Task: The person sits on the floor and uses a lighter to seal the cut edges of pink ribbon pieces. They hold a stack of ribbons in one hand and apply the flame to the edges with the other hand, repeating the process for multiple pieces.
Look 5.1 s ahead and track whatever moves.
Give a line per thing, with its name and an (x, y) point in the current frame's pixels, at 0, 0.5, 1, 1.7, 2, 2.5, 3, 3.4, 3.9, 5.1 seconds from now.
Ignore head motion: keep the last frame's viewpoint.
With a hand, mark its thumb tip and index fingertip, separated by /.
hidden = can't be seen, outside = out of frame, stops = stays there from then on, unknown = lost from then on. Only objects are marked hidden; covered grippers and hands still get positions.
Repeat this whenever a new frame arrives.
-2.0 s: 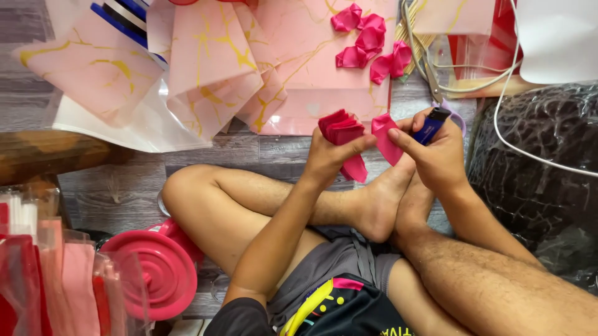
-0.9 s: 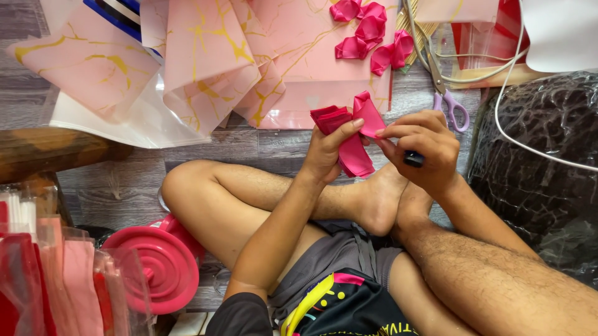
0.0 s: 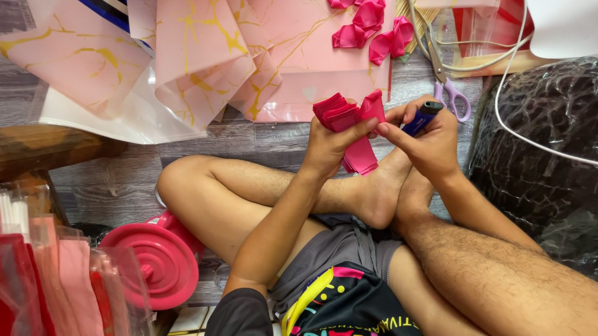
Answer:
blue lighter: (421, 119) (427, 118) (425, 151) (426, 125) (422, 119) (429, 114) (432, 113) (406, 132) (397, 133) (389, 139)
pink ribbon piece: (372, 109) (376, 110) (370, 109) (375, 109) (379, 116) (387, 114) (384, 110) (376, 129) (381, 118) (383, 122)
left hand: (379, 123)/(363, 105) (381, 128)/(363, 107) (370, 119)/(360, 111) (376, 125)/(364, 111) (376, 132)/(363, 116) (397, 135)/(378, 112) (375, 129)/(363, 114) (373, 136)/(367, 123) stops
right hand: (372, 127)/(401, 126) (380, 120)/(411, 124) (385, 133)/(406, 147) (383, 120)/(407, 133) (381, 127)/(408, 122) (383, 126)/(414, 119) (399, 120)/(417, 118) (414, 119)/(377, 124) (401, 120)/(380, 132) (395, 126)/(389, 153)

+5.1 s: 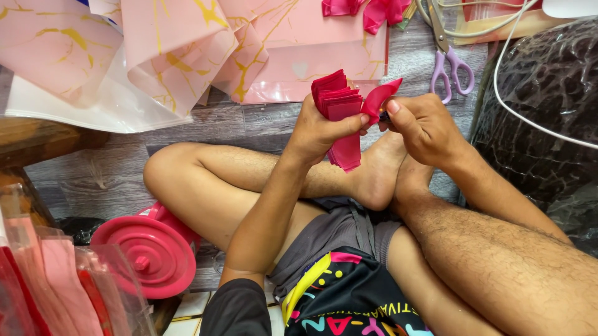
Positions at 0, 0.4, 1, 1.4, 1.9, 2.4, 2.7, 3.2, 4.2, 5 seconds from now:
blue lighter: (385, 117) (385, 118) (386, 118) (387, 118) (416, 97) (424, 91) (424, 90) (416, 103) (426, 103) (407, 92)
pink ribbon piece: (378, 99) (379, 99) (378, 99) (378, 99) (376, 92) (378, 93) (376, 94) (377, 105) (371, 106) outside
left hand: (369, 119)/(361, 100) (369, 119)/(361, 100) (369, 119)/(360, 100) (369, 118)/(361, 99) (369, 110)/(357, 89) (374, 110)/(362, 95) (366, 109)/(355, 94) (368, 119)/(357, 100) (364, 117)/(356, 103) (360, 100)/(353, 91)
right hand: (391, 103)/(385, 132) (391, 101)/(393, 133) (392, 102)/(385, 132) (392, 102)/(383, 135) (387, 110)/(402, 102) (377, 102)/(408, 95) (382, 104)/(405, 95) (372, 114)/(401, 105) (395, 99)/(412, 97) (368, 96)/(386, 94)

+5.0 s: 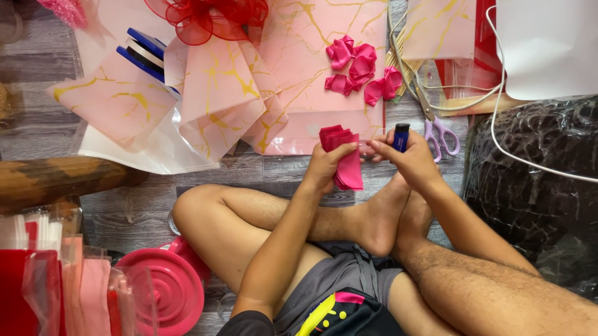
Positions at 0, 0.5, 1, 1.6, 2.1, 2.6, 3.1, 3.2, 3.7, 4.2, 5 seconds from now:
blue lighter: (400, 139) (406, 135) (409, 126) (402, 135) (398, 136) (399, 136) (402, 136) (403, 136) (403, 136) (399, 166) (394, 186)
pink ribbon piece: (349, 168) (369, 169) (367, 158) (369, 171) (365, 173) (367, 174) (367, 174) (366, 175) (363, 176) stops
left hand: (362, 145)/(356, 139) (374, 153)/(367, 143) (353, 135)/(354, 133) (371, 155)/(364, 144) (376, 160)/(366, 143) (372, 160)/(363, 146) (370, 161)/(362, 147) (371, 160)/(362, 145) (371, 160)/(363, 145) (366, 161)/(357, 149) (362, 161)/(357, 153)
right hand: (368, 142)/(383, 141) (377, 143)/(395, 140) (377, 131)/(398, 128) (369, 143)/(390, 138) (366, 152)/(384, 141) (365, 151)/(384, 143) (368, 149)/(389, 141) (368, 149)/(389, 141) (367, 149)/(389, 142) (368, 156)/(386, 170) (373, 165)/(385, 178)

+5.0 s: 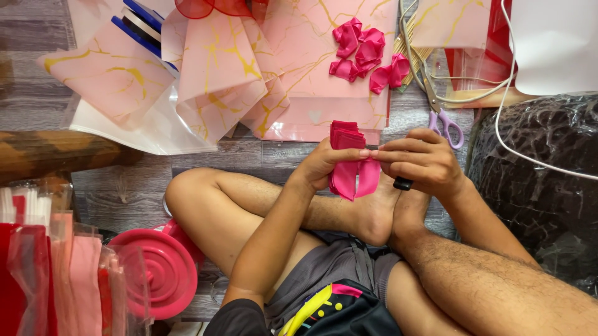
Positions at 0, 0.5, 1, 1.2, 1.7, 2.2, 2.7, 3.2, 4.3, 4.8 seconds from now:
blue lighter: (403, 183) (402, 186) (387, 157) (383, 146) (380, 148) (381, 149) (380, 149) (407, 134) (419, 131) (412, 154)
stack of pink ribbon strips: (346, 153) (346, 153) (329, 134) (334, 137) (338, 141) (338, 141) (338, 142) (338, 142) (337, 141) (340, 147)
pink ribbon piece: (368, 175) (372, 179) (365, 136) (365, 137) (367, 144) (368, 146) (367, 146) (370, 150) (381, 145) (364, 126)
left hand: (368, 155)/(363, 147) (370, 156)/(365, 146) (355, 126)/(342, 119) (359, 129)/(346, 123) (363, 135)/(351, 126) (364, 137)/(352, 126) (365, 138)/(352, 128) (369, 138)/(354, 129) (366, 135)/(352, 124) (362, 131)/(355, 123)
right hand: (382, 160)/(393, 174) (384, 162)/(393, 174) (385, 132)/(371, 167) (380, 118)/(384, 164) (378, 128)/(373, 163) (383, 126)/(373, 159) (383, 128)/(373, 160) (373, 148)/(393, 137) (383, 137)/(405, 133) (383, 145)/(395, 154)

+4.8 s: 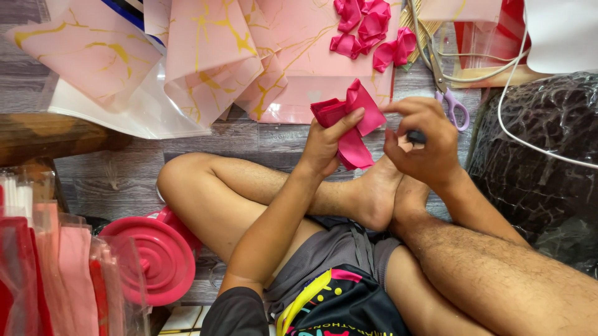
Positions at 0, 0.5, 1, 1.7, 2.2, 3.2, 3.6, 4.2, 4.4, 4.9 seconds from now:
blue lighter: (416, 136) (421, 121) (419, 121) (408, 158) (420, 122) (416, 118) (418, 117) (386, 137) (383, 138) (395, 133)
pink ribbon piece: (364, 106) (367, 105) (364, 105) (367, 111) (371, 112) (389, 119) (375, 118) (371, 122) stops
left hand: (363, 112)/(355, 104) (366, 117)/(361, 108) (371, 119)/(356, 106) (369, 125)/(359, 113) (376, 128)/(361, 114) (382, 143)/(369, 125) (369, 136)/(359, 118) (368, 146)/(362, 124) (370, 144)/(364, 123) (365, 147)/(360, 126)
right hand: (386, 127)/(398, 137) (381, 119)/(407, 129) (375, 120)/(402, 129) (382, 130)/(395, 149) (381, 124)/(406, 128) (381, 132)/(404, 120) (385, 126)/(402, 119) (393, 122)/(373, 139) (391, 124)/(386, 150) (399, 115)/(371, 124)

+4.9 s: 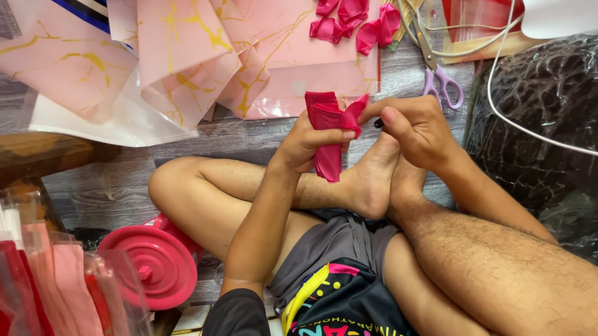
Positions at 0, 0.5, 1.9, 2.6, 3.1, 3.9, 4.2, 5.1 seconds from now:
blue lighter: (379, 123) (370, 130) (371, 135) (371, 135) (370, 136) (397, 109) (401, 106) (404, 103)
pink ribbon piece: (353, 115) (350, 120) (353, 122) (354, 124) (353, 123) (355, 107) (362, 107) (365, 105)
left hand: (353, 138)/(346, 117) (355, 142)/(348, 115) (357, 143)/(349, 118) (358, 144)/(349, 120) (357, 143)/(347, 120) (355, 130)/(340, 110) (359, 129)/(343, 110) (361, 127)/(348, 109)
right hand: (382, 105)/(355, 116) (379, 118)/(354, 123) (378, 121)/(353, 122) (381, 122)/(355, 124) (379, 124)/(353, 124) (363, 129)/(383, 117) (360, 124)/(390, 113) (365, 114)/(392, 109)

